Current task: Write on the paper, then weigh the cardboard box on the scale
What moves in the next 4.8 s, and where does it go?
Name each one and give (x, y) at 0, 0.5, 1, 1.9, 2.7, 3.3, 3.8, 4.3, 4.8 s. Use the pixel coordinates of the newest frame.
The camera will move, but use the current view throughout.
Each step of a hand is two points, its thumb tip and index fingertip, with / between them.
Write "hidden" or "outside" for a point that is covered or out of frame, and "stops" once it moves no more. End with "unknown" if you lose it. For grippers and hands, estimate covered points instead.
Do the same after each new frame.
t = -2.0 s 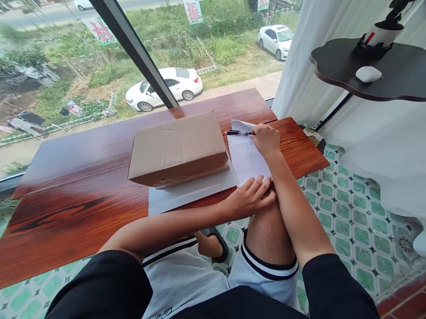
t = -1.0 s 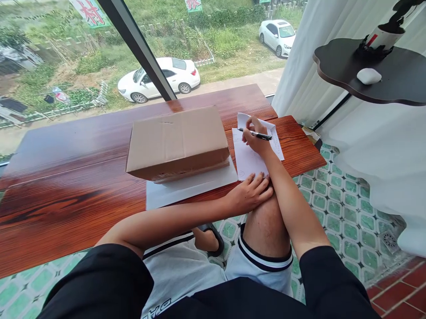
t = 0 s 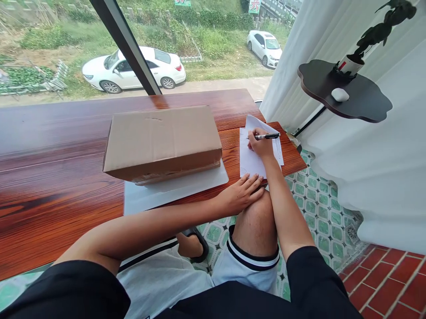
black and white pen: (264, 136) (263, 134) (259, 134) (260, 133) (261, 130) (254, 143) (245, 147) (237, 149) (237, 149)
left hand: (250, 198)/(262, 189) (251, 198)/(262, 188) (252, 199)/(261, 189) (252, 199)/(261, 188) (251, 198)/(260, 188) (250, 198)/(261, 188) (247, 207)/(263, 195) (165, 195)/(167, 176) (111, 160)/(102, 137)
right hand: (248, 131)/(251, 139) (243, 133)/(249, 140) (243, 133)/(249, 141) (244, 133)/(250, 141) (245, 134)/(250, 141) (246, 130)/(245, 133) (252, 140)/(241, 135) (235, 118)/(232, 107) (209, 124)/(222, 115)

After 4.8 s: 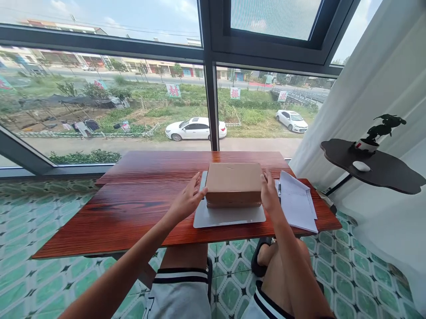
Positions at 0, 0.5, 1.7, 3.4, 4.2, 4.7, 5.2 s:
brown cardboard box: (234, 184) (234, 185) (241, 148) (237, 155) stops
right hand: (262, 175)/(266, 169) (257, 184)/(261, 178) (254, 147)/(257, 146) (249, 154)/(253, 152) (249, 154)/(253, 153) (245, 148)/(242, 146) (221, 183)/(227, 193)

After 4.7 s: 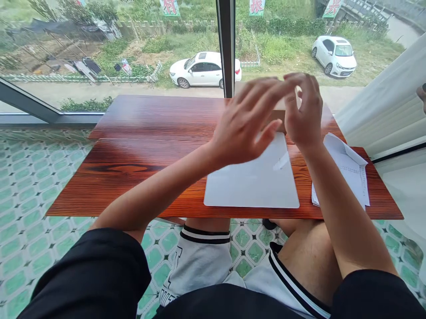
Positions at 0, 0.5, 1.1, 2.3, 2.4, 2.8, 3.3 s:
brown cardboard box: (274, 115) (274, 115) (274, 115) (268, 108) (268, 108) (280, 98) (281, 143)
left hand: (278, 121)/(292, 85) (296, 217)/(314, 214) (300, 217)/(323, 216) (241, 102)/(240, 104) (241, 101)/(240, 102) (234, 93)/(236, 97) (230, 131)/(231, 130)
right hand: (293, 87)/(285, 84) (243, 151)/(251, 165) (257, 156)/(262, 168) unknown

